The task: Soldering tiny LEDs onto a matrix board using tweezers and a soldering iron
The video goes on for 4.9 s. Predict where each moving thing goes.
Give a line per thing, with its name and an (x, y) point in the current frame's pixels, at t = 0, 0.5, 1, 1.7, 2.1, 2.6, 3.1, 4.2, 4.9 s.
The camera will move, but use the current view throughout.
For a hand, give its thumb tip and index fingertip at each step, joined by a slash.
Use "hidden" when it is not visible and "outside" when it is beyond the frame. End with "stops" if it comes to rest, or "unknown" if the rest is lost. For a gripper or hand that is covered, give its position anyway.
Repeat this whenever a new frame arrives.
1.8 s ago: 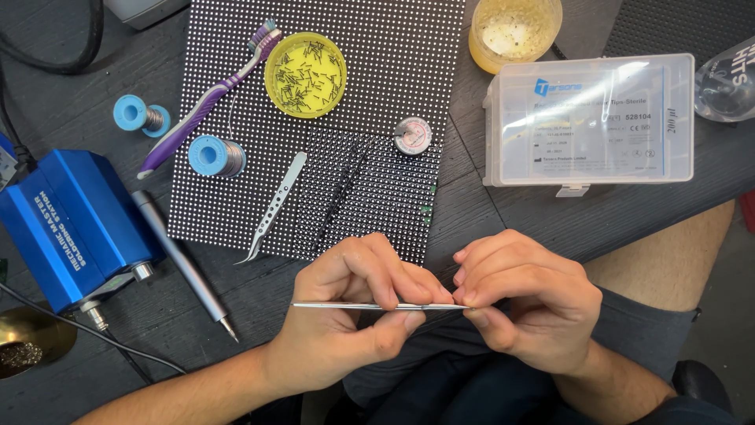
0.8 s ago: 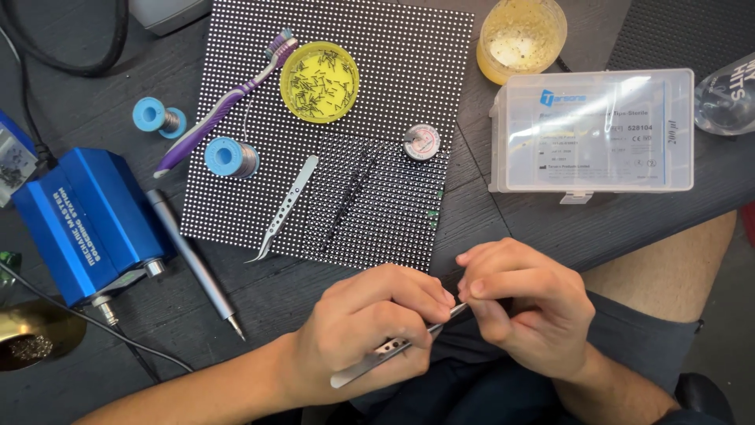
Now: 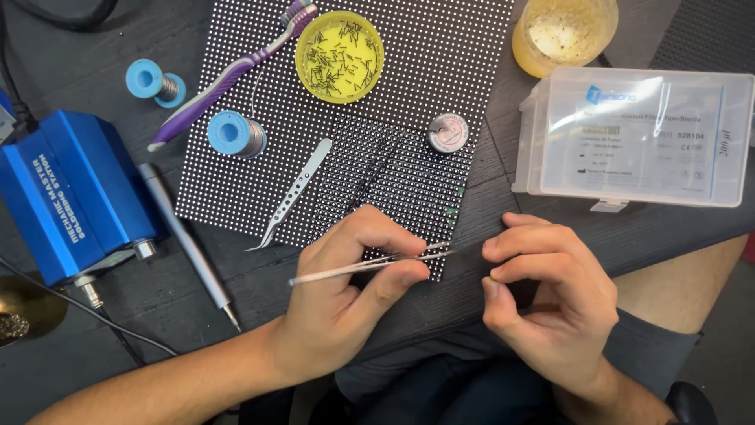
straight silver tweezers: (372, 264) (384, 260) (403, 285) (408, 283) (393, 251) (372, 266) (315, 257) (279, 150) (279, 150)
black tweezers: (375, 177) (375, 177) (375, 177) (375, 177) (375, 177) (375, 177) (375, 177) (375, 177) (451, 200)
left hand: (417, 268)/(419, 249) (422, 260)/(430, 240) (445, 291)/(443, 273) (446, 291)/(448, 275) (426, 240)/(425, 239) (397, 259)/(393, 259) (344, 276)/(334, 270) (286, 190)/(262, 185) (425, 217)/(415, 206)
right hand: (487, 273)/(500, 277) (481, 268)/(497, 272) (479, 271)/(492, 269) (479, 275)/(494, 268) (481, 281)/(513, 275) (523, 324)/(545, 343) (547, 326)/(522, 327) (478, 258)/(477, 222) (493, 223)/(509, 147)

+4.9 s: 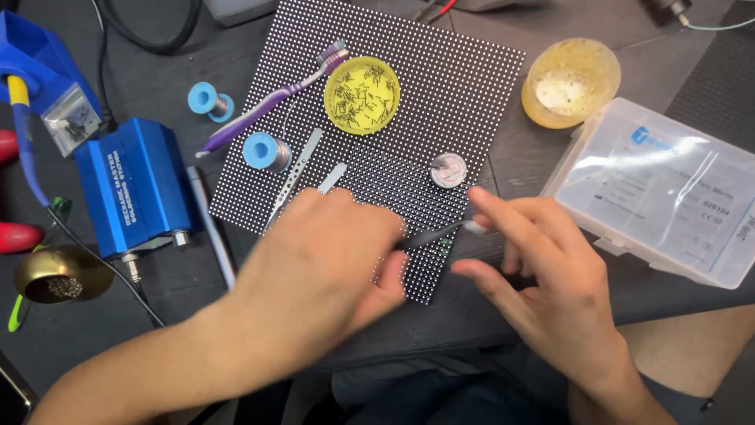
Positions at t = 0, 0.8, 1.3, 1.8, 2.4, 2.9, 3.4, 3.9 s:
black tweezers: (419, 240) (386, 210) (392, 223) (389, 245) (388, 247) (391, 248) (392, 249) (378, 298)
left hand: (394, 252)/(385, 241) (409, 228)/(419, 213) (408, 239)/(413, 214) (400, 244)/(409, 232) (400, 245)/(406, 233) (401, 246)/(407, 234) (402, 244)/(409, 233) (407, 273)/(419, 268)
right hand: (461, 264)/(477, 199) (445, 264)/(465, 268) (450, 260)/(470, 268) (451, 259)/(458, 261) (438, 265)/(443, 248) (438, 268)/(444, 250) (439, 268)/(442, 251) (440, 272)/(438, 255)

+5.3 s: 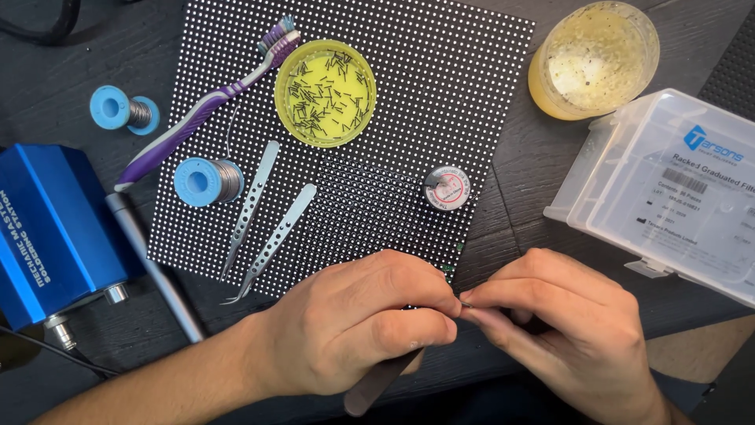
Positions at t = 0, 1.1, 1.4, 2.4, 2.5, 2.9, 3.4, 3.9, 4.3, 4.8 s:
black tweezers: (395, 364) (382, 354) (382, 358) (397, 378) (393, 370) (390, 346) (390, 356) (410, 416) hidden hidden
left hand: (429, 335)/(446, 329) (432, 319)/(438, 319) (432, 330)/(442, 323) (437, 344)/(450, 327) (429, 341)/(448, 324) (435, 320)/(443, 312) (434, 331)/(442, 317) (444, 354)/(447, 350) (446, 369)/(452, 356) (447, 363)/(450, 357)
right hand: (463, 315)/(466, 301) (469, 313)/(473, 302) (467, 313)/(471, 303) (470, 310)/(475, 301) (469, 310)/(474, 301) (470, 309)/(469, 299) (467, 313)/(467, 300) (481, 303)/(473, 306) (483, 304)/(476, 309) (483, 306)/(481, 313)

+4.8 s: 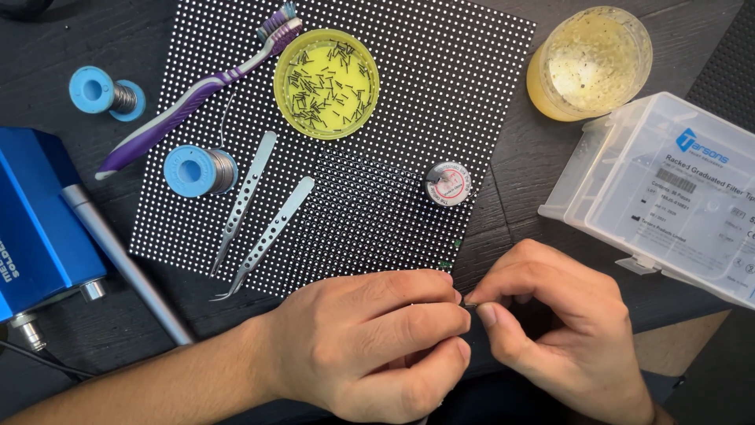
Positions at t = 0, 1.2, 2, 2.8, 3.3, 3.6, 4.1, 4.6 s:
black tweezers: hidden hidden (416, 416) (395, 379) (377, 364) (377, 346) (368, 320) (368, 314)
tiny LED chip: (470, 306) (471, 301) (472, 301) (476, 299) (465, 300) (454, 298) (446, 299) (445, 298)
left hand: (449, 358)/(450, 352) (457, 345)/(455, 353) (453, 343)/(454, 345) (440, 339)/(455, 323) (422, 326)/(432, 319) (423, 319)/(418, 311) (416, 313)/(406, 297) (415, 310)/(410, 295)
right hand: (479, 302)/(476, 310) (479, 300)/(477, 307) (481, 298)/(473, 304) (470, 303)/(477, 300) (459, 303)/(468, 304) (450, 305)/(459, 298) stops

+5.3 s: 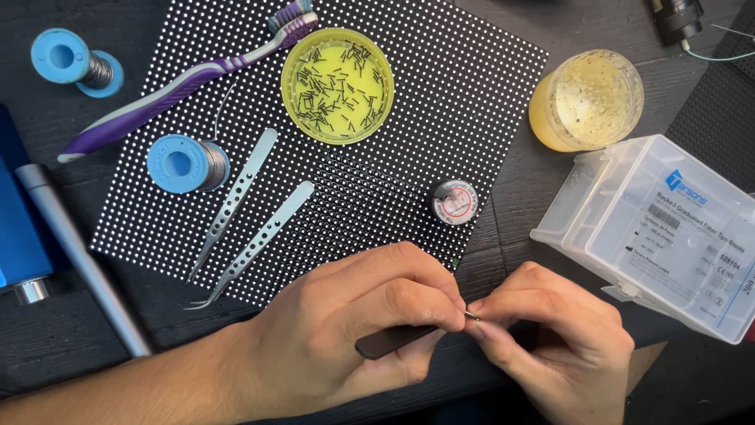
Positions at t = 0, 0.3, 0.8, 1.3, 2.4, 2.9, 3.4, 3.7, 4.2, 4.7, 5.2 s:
black tweezers: (403, 335) (401, 343) (401, 345) (400, 348) (399, 380) (403, 406) (404, 368) (403, 377) (401, 382) (402, 379) (402, 375)
left hand: (451, 331)/(454, 313) (445, 330)/(452, 317) (444, 328)/(452, 317) (441, 327)/(451, 322) (439, 338)/(457, 338) (453, 354)/(461, 342) (433, 335)/(458, 334) (442, 338)/(459, 333) (442, 341)/(464, 335) (441, 336)/(459, 334) (436, 336)/(457, 335)

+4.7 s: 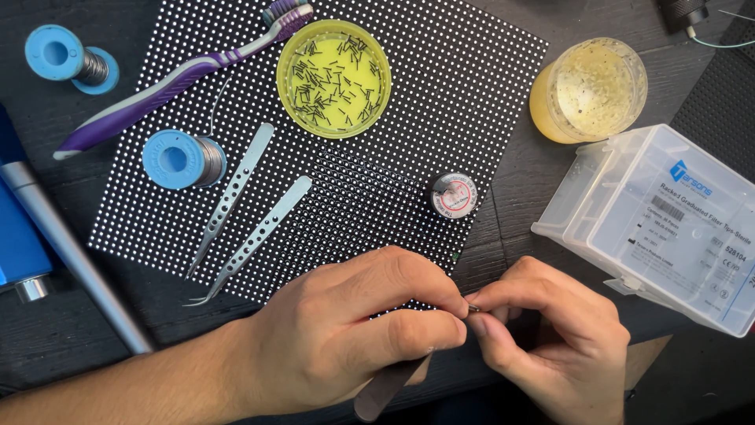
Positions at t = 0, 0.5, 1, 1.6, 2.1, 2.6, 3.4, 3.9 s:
black tweezers: (399, 374) (398, 371) (389, 320) (415, 321) (417, 320) (416, 321) (419, 321) (415, 301)
left hand: (438, 331)/(456, 329) (432, 331)/(454, 330) (427, 299)/(430, 295) (429, 294)/(446, 289) stops
right hand: (471, 309)/(469, 305) (470, 308)/(469, 306) (480, 305)/(489, 306) (476, 297)/(483, 299) (476, 298)/(482, 297) (474, 296)/(481, 298) (477, 298)/(482, 298) (488, 302)/(495, 305)

